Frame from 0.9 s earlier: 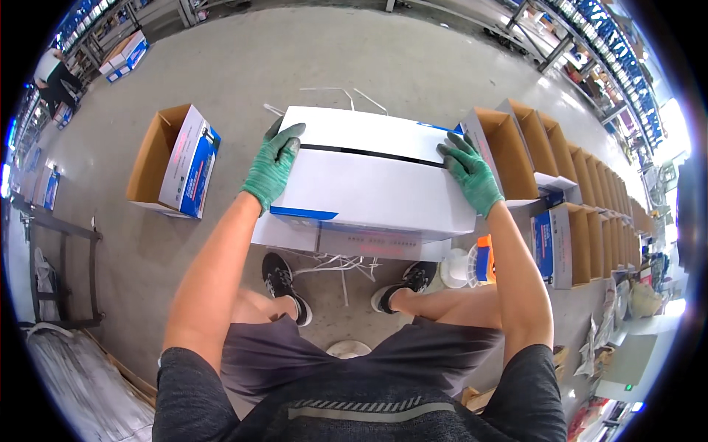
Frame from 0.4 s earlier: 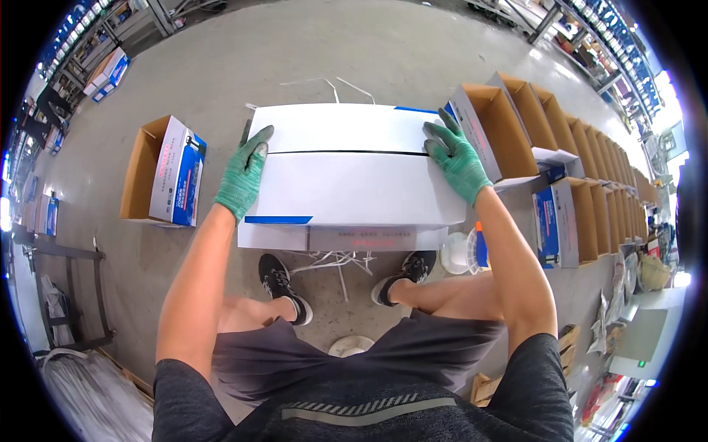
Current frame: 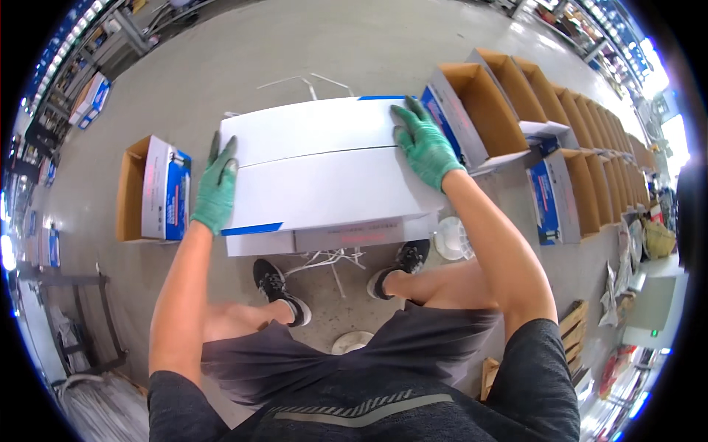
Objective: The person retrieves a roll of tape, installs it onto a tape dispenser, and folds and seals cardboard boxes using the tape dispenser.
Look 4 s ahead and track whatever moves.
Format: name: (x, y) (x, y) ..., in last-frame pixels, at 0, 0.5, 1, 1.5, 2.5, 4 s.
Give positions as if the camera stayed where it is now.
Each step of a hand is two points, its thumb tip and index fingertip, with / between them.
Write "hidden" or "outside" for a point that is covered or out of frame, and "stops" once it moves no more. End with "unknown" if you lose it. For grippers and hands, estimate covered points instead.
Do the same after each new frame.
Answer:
white and blue cardboard box: (326, 166) (328, 167) (327, 164) (301, 172) (294, 182) (328, 165)
blue and orange tape dispenser with tape roll: (474, 227) (479, 223) (484, 134) (318, 140) (270, 146) (484, 136)
left hand: (235, 162)/(235, 140) (229, 164)/(231, 141) (236, 162)/(241, 140) (240, 159)/(241, 139) (216, 150)/(218, 156) (257, 207)/(266, 160)
right hand: (400, 134)/(396, 110) (472, 233)/(490, 204) (507, 130)/(493, 107) (348, 115)/(344, 109) (302, 124)/(303, 111) (492, 140)/(486, 126)

